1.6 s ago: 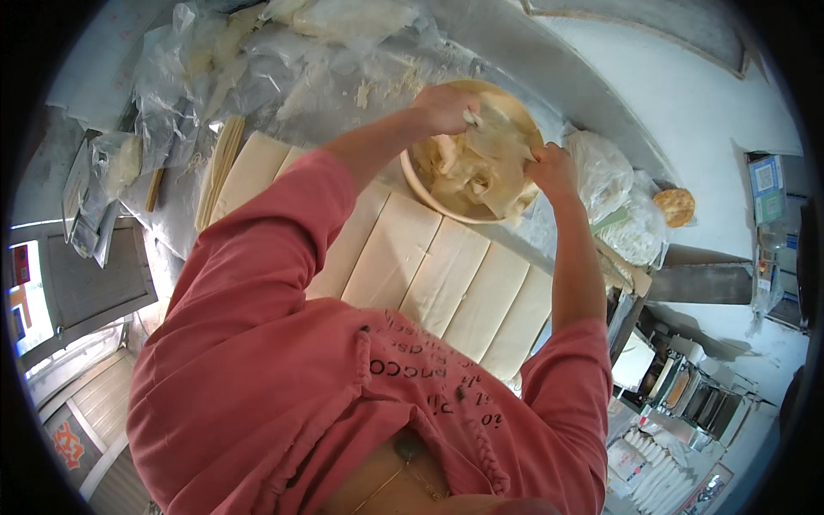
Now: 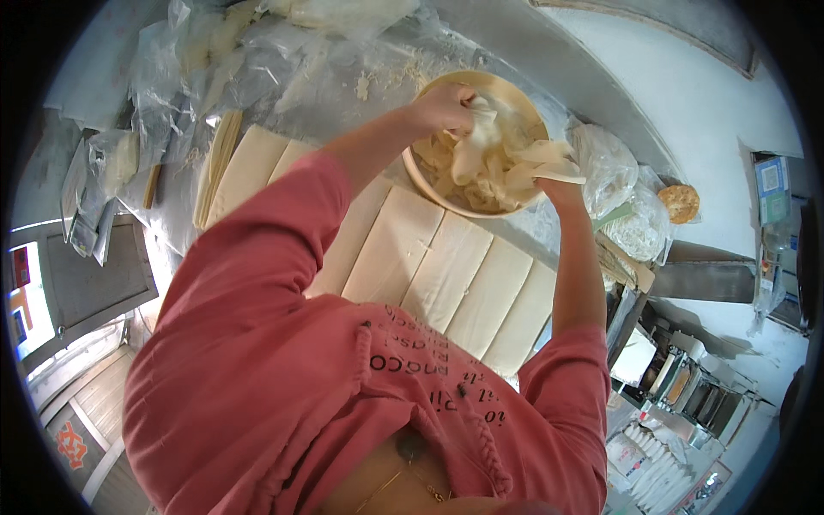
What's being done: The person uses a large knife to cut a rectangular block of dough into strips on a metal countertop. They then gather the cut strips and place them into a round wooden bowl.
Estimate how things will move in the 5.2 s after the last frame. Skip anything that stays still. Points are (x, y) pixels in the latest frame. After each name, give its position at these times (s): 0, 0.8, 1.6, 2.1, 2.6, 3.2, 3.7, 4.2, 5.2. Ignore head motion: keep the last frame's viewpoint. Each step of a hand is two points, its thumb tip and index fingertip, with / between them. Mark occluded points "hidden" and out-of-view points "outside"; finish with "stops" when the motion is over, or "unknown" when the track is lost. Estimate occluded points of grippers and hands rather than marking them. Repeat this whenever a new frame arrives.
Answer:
round wooden sieve bowl: (476, 144) (476, 144) (476, 144) (476, 144) (476, 144) (476, 144) (476, 144) (476, 144) (357, 70)
bunch of long dough scraps: (505, 154) (500, 145) (506, 127) (518, 150) (569, 241) (259, 332) hidden hidden hidden
bunch of flat dough scraps: hidden hidden hidden hidden hidden (470, 137) (470, 137) (470, 137) (365, 62)
left hand: (468, 127)/(480, 114) (471, 127)/(476, 118) (208, 279)/(203, 281) (283, 256)/(292, 248) (283, 335)/(295, 332) (275, 331)/(286, 330) (242, 295)/(237, 300) (405, 150)/(387, 128) (261, 131)/(257, 139)
right hand: (538, 165)/(542, 151) (529, 161)/(532, 153) (536, 136)/(530, 117) (564, 118)/(571, 90) unknown

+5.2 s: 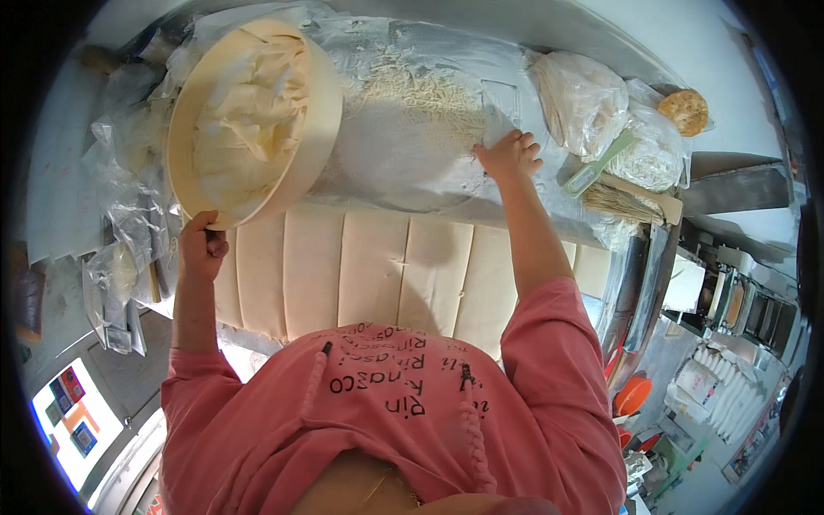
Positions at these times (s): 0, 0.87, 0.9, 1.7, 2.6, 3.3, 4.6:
round wooden sieve bowl: (254, 125) (204, 169) (203, 170) (183, 178) (353, 83) (456, 74) (389, 114)
bunch of flat dough scraps: (257, 113) (198, 163) (197, 163) (174, 172) (356, 82) (462, 89) (392, 104)
flat metal dough scraper: (500, 111) (453, 125) (435, 149) (327, 106) (512, 115) stops
left hand: (211, 211)/(210, 220) (182, 257)/(181, 266) (182, 257)/(181, 265) (169, 272)/(170, 277) (289, 146)/(294, 141) (218, 91)/(261, 77) (372, 106)/(373, 85)
right hand: (481, 151)/(522, 137) (485, 147)/(494, 145) (472, 163)/(480, 160) (340, 109)/(354, 99) (468, 67)/(468, 64) (538, 122)/(526, 120) (420, 121)/(411, 93)

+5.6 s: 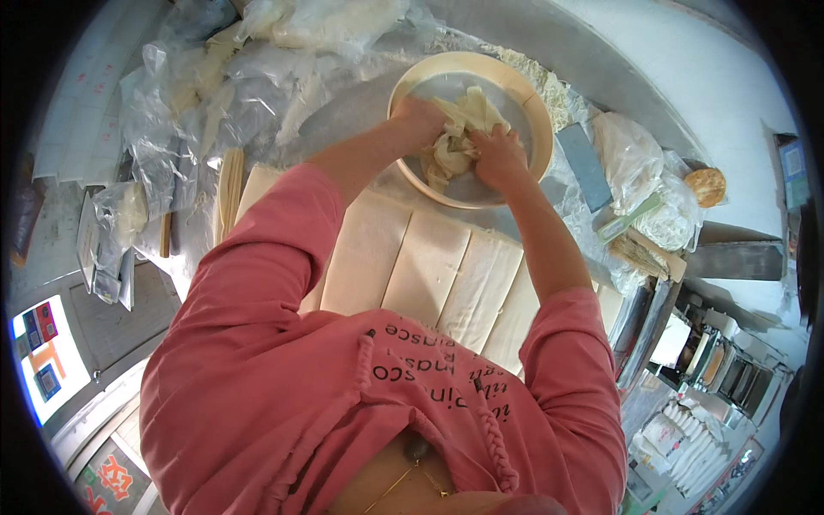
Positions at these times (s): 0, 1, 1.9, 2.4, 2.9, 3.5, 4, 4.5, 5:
round wooden sieve bowl: (470, 130) (470, 130) (470, 130) (470, 130) (470, 130) (470, 130) (470, 130) (471, 128) (494, 70)
bunch of flat dough scraps: (460, 134) (485, 140) (491, 128) (486, 139) (464, 137) (386, 55) (422, 121) (297, 102) (270, 134)
left hand: (429, 130)/(432, 124) (460, 120)/(459, 114) (452, 103)/(457, 96) (459, 136)/(466, 128) (461, 133)/(458, 127) (380, 54)/(407, 42) (398, 86)/(430, 98) (242, 89)/(282, 58) (232, 125)/(260, 104)
right hand: (486, 156)/(481, 132) (531, 149)/(533, 130) (520, 143)/(517, 134) (506, 157)/(500, 145) (484, 154)/(487, 142) (518, 147)/(538, 127) (408, 124)/(402, 106) (528, 159)/(539, 161) (542, 135)/(567, 103)

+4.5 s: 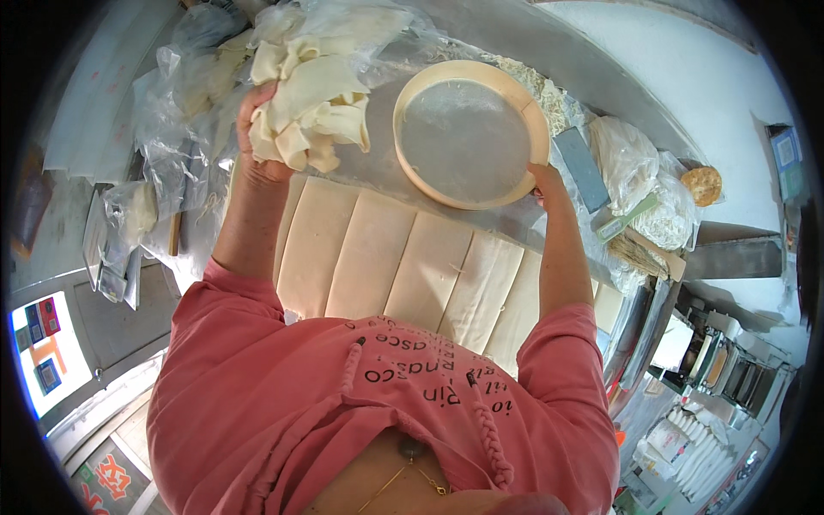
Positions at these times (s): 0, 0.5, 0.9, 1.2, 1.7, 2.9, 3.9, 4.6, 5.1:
round wooden sieve bowl: (470, 134) (487, 75) (505, 91) (457, 140) (466, 139) (466, 139) (466, 139) (466, 139) (543, 138)
bunch of flat dough scraps: (309, 106) (292, 132) (313, 125) (425, 106) (465, 143) (475, 161) (480, 140) (472, 143) (515, 130)
left hand: (259, 92)/(295, 66) (247, 127)/(273, 108) (277, 112)/(303, 100) (418, 81)/(442, 80) (447, 124)/(449, 117) (441, 110)/(440, 106) (430, 129)/(431, 122) (444, 114)/(435, 91) (376, 115)/(385, 104)
right hand: (526, 161)/(536, 163) (535, 134)/(555, 102) (569, 142)/(579, 138) (508, 156)/(533, 126) (503, 159)/(505, 134) (515, 148)/(511, 139) (503, 152)/(505, 141) (497, 153)/(490, 134) (612, 190)/(601, 182)

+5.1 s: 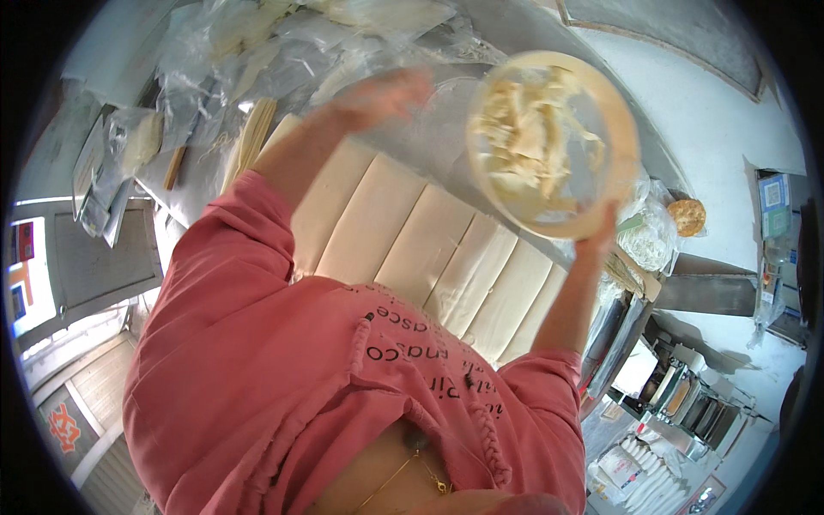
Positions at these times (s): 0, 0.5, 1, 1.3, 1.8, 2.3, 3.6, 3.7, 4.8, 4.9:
round wooden sieve bowl: (552, 145) (550, 173) (441, 246) (351, 379) (271, 368) (299, 359) (465, 124) stops
bunch of flat dough scraps: (528, 134) (551, 181) (445, 212) (343, 356) (273, 343) (272, 280) hidden hidden hidden hidden
dark green basin: hidden hidden hidden hidden (322, 271) (274, 284) hidden hidden hidden hidden
handful of thin dough pieces: hidden hidden hidden hidden hidden hidden (389, 43) (444, 28) (515, 86) (533, 156)
left hand: (416, 84)/(422, 80) (296, 36)/(333, 37) (319, 184)/(345, 177) (295, 267)/(302, 272) (276, 289)/(283, 291) (261, 307)/(270, 320) (378, 104)/(384, 74) (426, 103)/(433, 69) (458, 112)/(461, 126) (465, 116)/(466, 132)
right hand: (607, 204)/(597, 196) (595, 242)/(587, 236) (513, 324)/(500, 307) (417, 443)/(404, 422) (337, 386)/(325, 389) (368, 359)/(360, 369) (379, 63)/(370, 55) (427, 46)/(426, 34) (515, 113)/(532, 96) (509, 135)/(517, 116)

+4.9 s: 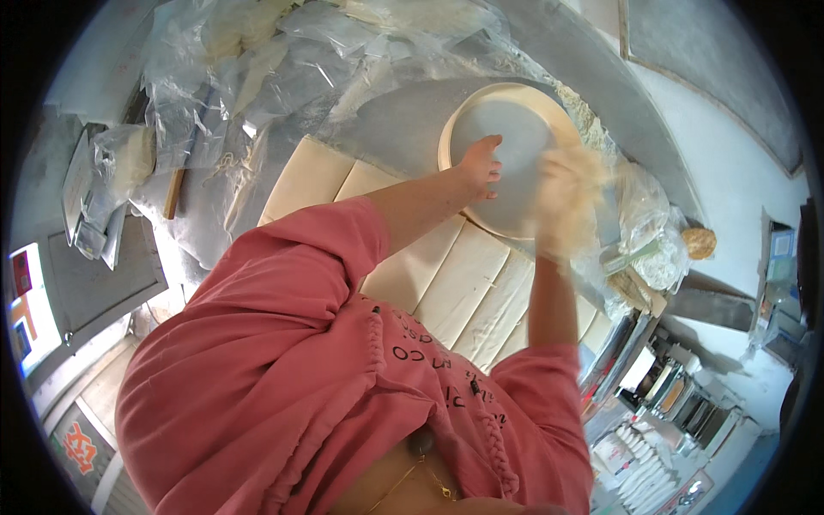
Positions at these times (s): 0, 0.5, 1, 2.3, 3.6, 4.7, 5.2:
handful of thin dough pieces: (572, 196) (541, 179) (524, 184) (520, 171) (566, 150) (510, 163) (521, 166)
left hand: (499, 141)/(496, 152) (512, 134)/(522, 146) (512, 132)/(518, 143) (501, 147)/(502, 163) (539, 119)/(551, 145) (493, 134)/(498, 143) (498, 147)/(493, 130)
right hand: (548, 171)/(557, 150) (535, 177)/(528, 159) (519, 180)/(523, 167) (518, 197)/(525, 186) (585, 178)/(622, 150) (553, 173)/(568, 155) (542, 185)/(547, 172)

